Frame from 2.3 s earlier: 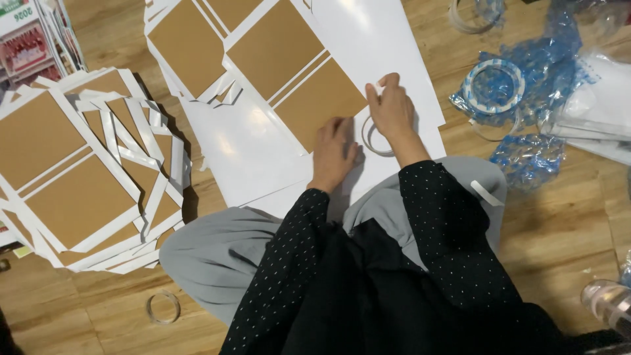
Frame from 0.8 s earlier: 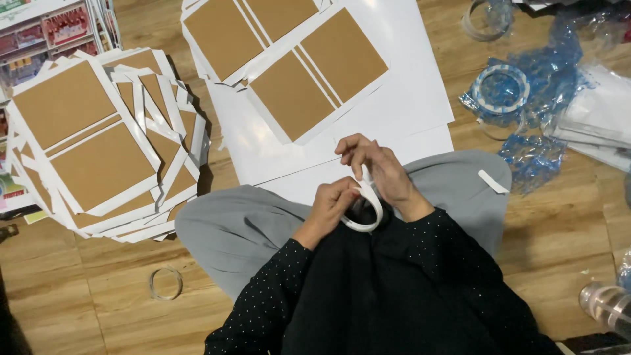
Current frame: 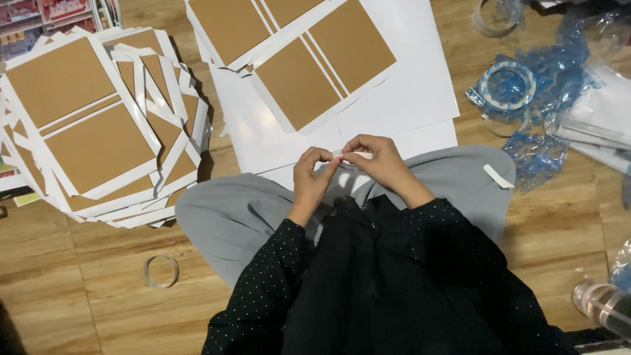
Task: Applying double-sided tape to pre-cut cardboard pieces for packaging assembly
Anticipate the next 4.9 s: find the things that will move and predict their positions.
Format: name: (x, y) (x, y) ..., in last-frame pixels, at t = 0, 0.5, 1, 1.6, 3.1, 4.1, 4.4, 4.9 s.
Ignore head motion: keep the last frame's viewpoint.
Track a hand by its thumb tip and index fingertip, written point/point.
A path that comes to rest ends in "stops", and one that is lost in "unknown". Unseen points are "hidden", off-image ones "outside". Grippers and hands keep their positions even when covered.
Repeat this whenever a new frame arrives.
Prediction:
white double-sided tape roll: (349, 176) (362, 135) (334, 138) (338, 134) (426, 73) (422, 76) (421, 76) (426, 79)
left hand: (341, 159)/(334, 162) (303, 145)/(300, 140) (300, 138)/(299, 133) (305, 137)/(298, 131) (305, 135)/(299, 130) (304, 136)/(300, 130) (304, 138)/(298, 132) (316, 154)/(316, 124)
right hand: (344, 157)/(344, 151) (342, 128)/(345, 125) (311, 131)/(316, 130) (312, 131)/(314, 130) (406, 68)/(409, 67) (408, 65)/(407, 68) (408, 66)/(406, 67) (409, 69)/(405, 61)

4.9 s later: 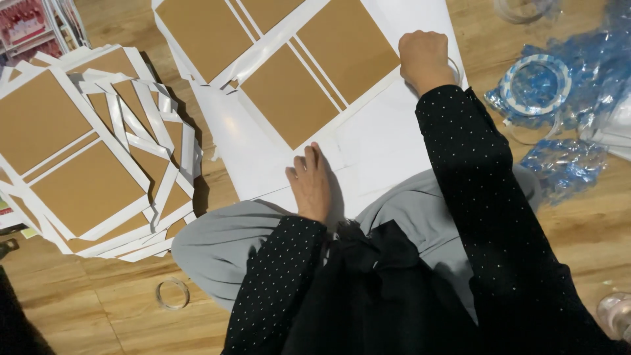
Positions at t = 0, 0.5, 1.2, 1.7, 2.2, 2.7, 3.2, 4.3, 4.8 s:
white double-sided tape roll: (437, 75) (435, 76) (429, 95) (411, 115) (416, 130) (401, 168) (381, 242) (355, 214) (361, 217)
brown cardboard piece with white flaps: (317, 74) (317, 74) (317, 74) (320, 71) (322, 84) (311, 97) (304, 108) stops
left hand: (315, 174)/(312, 143) (377, 105)/(391, 76) (380, 96)/(400, 65) (289, 116)/(262, 103) (270, 129)/(257, 121) (321, 83)/(310, 47) (369, 219)/(376, 215) (345, 198)/(338, 194) (340, 204)/(340, 206)
right hand: (416, 64)/(411, 54) (417, 62)/(416, 63) (440, 59)/(438, 58) (388, 65)/(403, 72) (394, 85)/(408, 90) (391, 127)/(388, 127) (419, 183)/(381, 214) (350, 196)/(346, 191) (348, 201)/(347, 173)

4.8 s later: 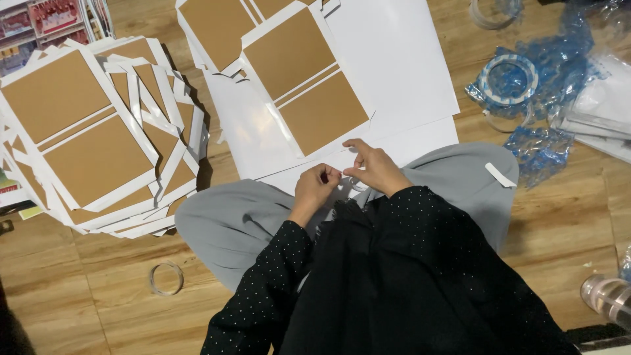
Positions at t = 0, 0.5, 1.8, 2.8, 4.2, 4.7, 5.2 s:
white double-sided tape roll: (357, 189) (362, 164) (344, 166) (394, 140) (389, 142) (394, 136) (377, 157)
left hand: (337, 177)/(337, 180) (303, 153)/(302, 148) (315, 162)/(312, 151) (318, 161)/(312, 152) (356, 150)/(365, 131) (354, 150)/(367, 128) (274, 119)/(259, 119)
right hand: (345, 174)/(345, 149) (341, 157)/(344, 154) (327, 156)/(327, 155) (374, 131)/(375, 127) (373, 120)/(378, 123) (413, 107)/(411, 113) (366, 130)/(373, 128)

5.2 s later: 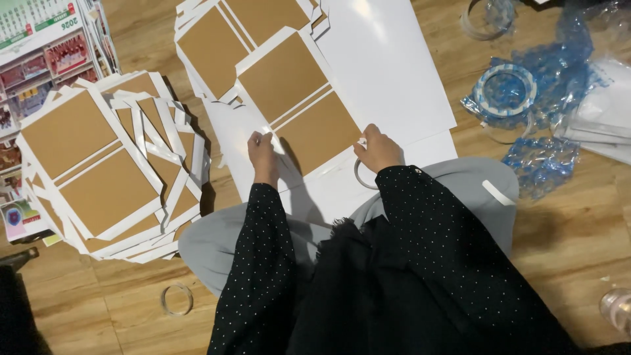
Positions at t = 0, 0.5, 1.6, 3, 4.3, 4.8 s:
white double-sided tape roll: (372, 171) (371, 168) (363, 167) (368, 285) (365, 170) (333, 184)
brown cardboard piece with white flaps: (301, 107) (272, 88) (227, 16) (195, 98) stops
left hand: (271, 135)/(257, 136) (243, 111)/(229, 102) (261, 67)/(248, 43) (371, 247)/(376, 259) (294, 184)/(296, 154) (294, 175)/(291, 150)
right hand: (358, 144)/(366, 142) (353, 143)/(362, 141) (343, 142)/(353, 146) (398, 174)/(350, 195) (348, 166)/(351, 164) (312, 171)/(315, 173)

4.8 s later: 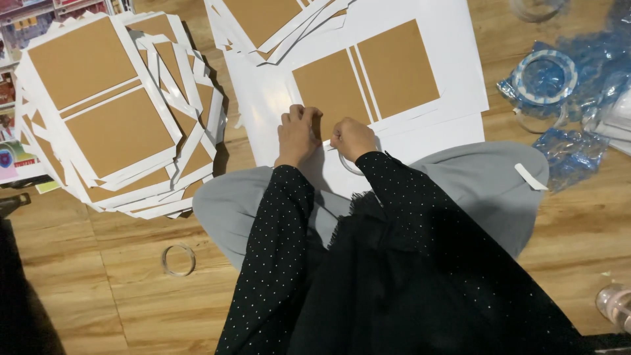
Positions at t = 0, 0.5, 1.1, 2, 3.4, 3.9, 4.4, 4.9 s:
white double-sided tape roll: (356, 157) (355, 157) (357, 157) (440, 120) (461, 118) (462, 119) (462, 118) (463, 111)
left hand: (316, 144)/(317, 116) (316, 144)/(317, 116) (317, 144)/(317, 116) (326, 146)/(317, 115) (328, 146)/(319, 116) (328, 147)/(319, 117) (328, 147)/(319, 116) (382, 149)/(388, 126)
right hand: (336, 141)/(338, 143) (336, 139)/(339, 142) (338, 140)/(339, 144) (410, 110)/(420, 106) (442, 103)/(444, 103) (445, 103)/(445, 104) (445, 100)/(445, 104) (443, 97)/(448, 99)

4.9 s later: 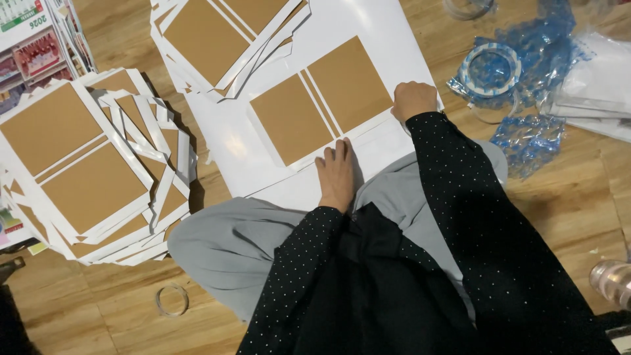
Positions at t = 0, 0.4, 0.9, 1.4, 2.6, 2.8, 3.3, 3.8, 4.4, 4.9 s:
white double-sided tape roll: (419, 113) (417, 118) (411, 127) (417, 116) (367, 150) (351, 145) (367, 231) (340, 178) (347, 183) (403, 118)
brown cardboard piece with white flaps: (321, 104) (321, 104) (321, 104) (321, 104) (295, 78) stops
left hand: (344, 163)/(346, 141) (316, 182)/(304, 169) (368, 131)/(385, 111) (378, 141)/(386, 103) (261, 78)/(218, 55) (361, 145)/(352, 127) (370, 216)/(378, 220) (332, 163)/(322, 159) (331, 171)/(329, 171) (188, 179)/(169, 151)
right hand: (398, 103)/(403, 104) (400, 100)/(402, 105) (396, 108)/(398, 109) (431, 70)/(435, 80) (363, 104)/(359, 104) (378, 117)/(358, 113) (403, 115)/(359, 128) (341, 164)/(339, 149) (348, 165)/(342, 157) (395, 117)/(398, 99)

